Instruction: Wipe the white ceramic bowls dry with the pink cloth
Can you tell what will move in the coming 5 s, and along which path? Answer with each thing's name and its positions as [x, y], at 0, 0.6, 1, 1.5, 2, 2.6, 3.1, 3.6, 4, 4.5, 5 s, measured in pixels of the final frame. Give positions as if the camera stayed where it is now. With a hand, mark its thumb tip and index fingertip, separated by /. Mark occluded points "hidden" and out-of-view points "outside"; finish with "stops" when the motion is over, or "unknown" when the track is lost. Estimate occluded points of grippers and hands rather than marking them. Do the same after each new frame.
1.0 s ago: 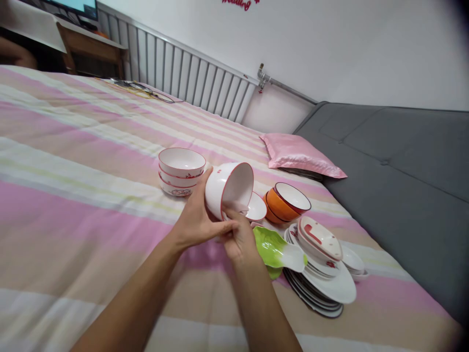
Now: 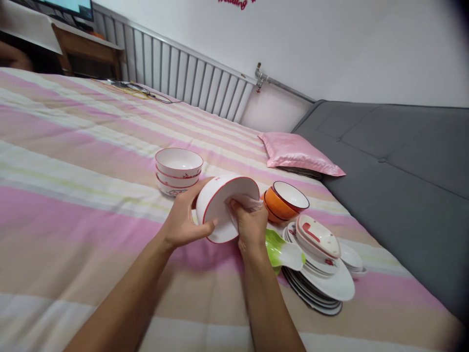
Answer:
white red-rimmed floral bowl: [226, 208] [228, 200] [229, 192] [229, 199] [220, 211] [228, 204] [224, 190] [222, 189] [226, 195] [220, 209] [215, 216]
pink cloth: [243, 206] [235, 213] [236, 208] [241, 209] [240, 206] [238, 211] [230, 208] [228, 207] [230, 209] [234, 209] [229, 211]
left hand: [218, 220]/[220, 179] [221, 213]/[216, 175] [235, 223]/[217, 170] [224, 220]/[220, 175] [218, 213]/[220, 184] [217, 209]/[214, 176] [231, 217]/[214, 169] [227, 216]/[212, 169] [224, 218]/[218, 171] [218, 216]/[219, 184] [206, 194]/[214, 183]
right hand: [233, 200]/[238, 193] [228, 200]/[231, 196] [223, 202]/[227, 193] [234, 198]/[237, 194] [230, 200]/[234, 195] [229, 201]/[232, 197] [225, 206]/[228, 199] [226, 210]/[228, 199] [226, 202]/[230, 195] [231, 201]/[233, 195] [222, 205]/[224, 200]

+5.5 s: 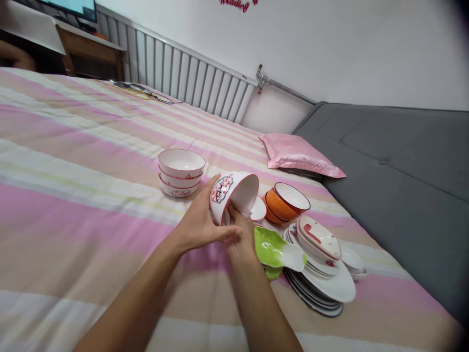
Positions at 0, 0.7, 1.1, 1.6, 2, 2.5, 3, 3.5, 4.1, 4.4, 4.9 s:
white red-rimmed floral bowl: [233, 197] [225, 211] [213, 229] [210, 229] [232, 197] [230, 202] [216, 231] [230, 206] [229, 193] [227, 209] [214, 227]
pink cloth: [235, 210] [240, 208] [229, 206] [224, 214] [240, 207] [234, 210] [232, 206] [238, 214] [232, 211] [238, 210] [231, 210]
left hand: [240, 230]/[224, 174] [219, 220]/[224, 186] [217, 209]/[225, 202] [202, 191]/[220, 203] [233, 228]/[219, 176] [227, 219]/[224, 178] [221, 212]/[229, 205] [215, 205]/[217, 179] [227, 213]/[218, 172] [222, 219]/[225, 182] [206, 190]/[212, 183]

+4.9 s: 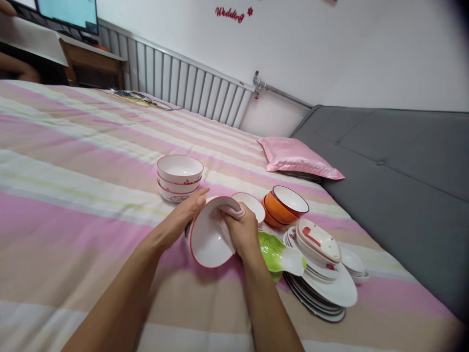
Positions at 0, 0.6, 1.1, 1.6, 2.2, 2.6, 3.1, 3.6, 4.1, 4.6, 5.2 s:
white red-rimmed floral bowl: [213, 232] [224, 195] [225, 213] [210, 252] [212, 246] [212, 221] [212, 204] [216, 201] [212, 225] [215, 226] [218, 213]
pink cloth: [229, 214] [226, 213] [237, 215] [222, 215] [228, 211] [232, 208] [227, 212] [223, 218] [233, 208] [239, 207] [249, 201]
left hand: [203, 196]/[210, 188] [230, 217]/[212, 175] [218, 227]/[222, 187] [217, 222]/[232, 220] [213, 226]/[225, 221] [204, 207]/[216, 194] [206, 210]/[203, 181] [215, 218]/[200, 178] [223, 233]/[221, 196] [210, 225]/[221, 197] [205, 214]/[209, 189]
right hand: [224, 212]/[224, 208] [221, 209]/[226, 199] [236, 207]/[242, 197] [219, 222]/[217, 211] [221, 217]/[219, 205] [229, 210]/[224, 203] [216, 207]/[217, 201] [215, 208]/[215, 202] [235, 214]/[227, 194] [238, 214]/[230, 194] [236, 200]/[233, 194]

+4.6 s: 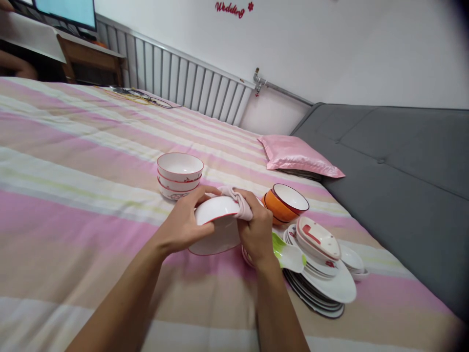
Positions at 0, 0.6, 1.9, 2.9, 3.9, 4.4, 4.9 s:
white red-rimmed floral bowl: [215, 224] [218, 211] [210, 196] [167, 181] [145, 163] [152, 164] [180, 173]
pink cloth: [239, 204] [249, 199] hidden [204, 216] [185, 236] [187, 246] [187, 246]
left hand: [210, 223]/[221, 195] [205, 212]/[209, 186] [197, 209]/[182, 183] [149, 190]/[169, 178] [128, 183]/[160, 179] [136, 179]/[162, 185] [151, 179]/[165, 181]
right hand: [238, 212]/[230, 192] [236, 198]/[233, 192] unknown

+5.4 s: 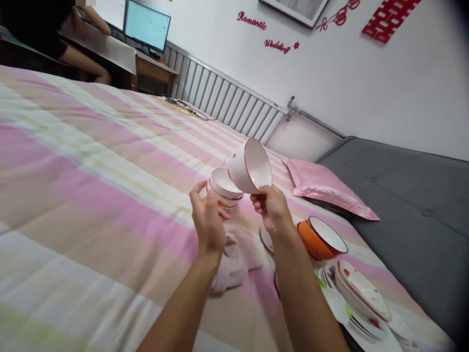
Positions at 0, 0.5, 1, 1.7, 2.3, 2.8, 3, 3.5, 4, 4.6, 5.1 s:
white red-rimmed floral bowl: [250, 167] [236, 175] [232, 179] [231, 178] [234, 174] stops
white red-rimmed floral bowl: [266, 238] [266, 238] [266, 238] [266, 238] [266, 238] [266, 238] [266, 238] [272, 229] [262, 214] [247, 205] [226, 187]
left hand: [212, 189]/[209, 183] [196, 187]/[202, 186] [196, 188]/[204, 187] [197, 187]/[206, 187] [197, 187]/[206, 187] [223, 190]/[228, 192] [232, 192]/[237, 196] [255, 201]/[251, 211] [270, 204]/[266, 217] [268, 211]/[260, 219] [252, 196]/[247, 189]
right hand: [258, 190]/[259, 188] [246, 186]/[243, 186] [243, 187]/[241, 189] [244, 186]/[241, 187] [255, 181]/[252, 188] [272, 240]/[276, 228] [271, 241]/[275, 228] [278, 241]/[271, 233] [276, 236]/[267, 230] [271, 242]/[266, 223] [298, 236]/[296, 224]

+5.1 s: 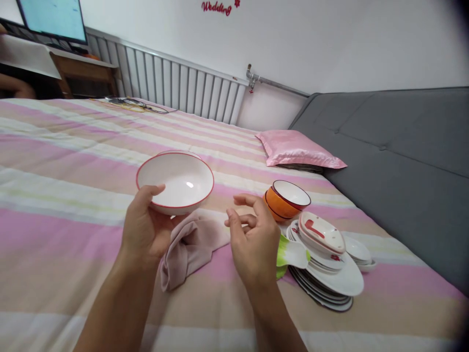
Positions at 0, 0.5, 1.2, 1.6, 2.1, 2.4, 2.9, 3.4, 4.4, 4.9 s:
white red-rimmed floral bowl: [175, 183] [155, 181] [162, 183] [202, 200] [211, 212] [208, 209] [215, 202] [224, 210] [216, 229] [214, 231]
pink cloth: [192, 246] [192, 246] [203, 244] [212, 240] [211, 249] [212, 242] [212, 237] [217, 243] [208, 256] [208, 258]
left hand: [168, 187]/[168, 180] [148, 184]/[146, 171] [154, 183]/[153, 179] [198, 198]/[194, 194] [211, 210]/[211, 208] [204, 209]/[205, 207] [209, 210]/[203, 188] [218, 216]/[217, 193] [213, 232]/[223, 209] [208, 240]/[217, 214]
right hand: [231, 213]/[230, 201] [215, 233]/[220, 221] [248, 198]/[246, 195] [260, 197]/[263, 195] [220, 206]/[217, 195] [236, 203]/[241, 201] [211, 217]/[214, 206] [224, 215]/[225, 208] [216, 221]/[212, 204] [218, 222]/[207, 209]

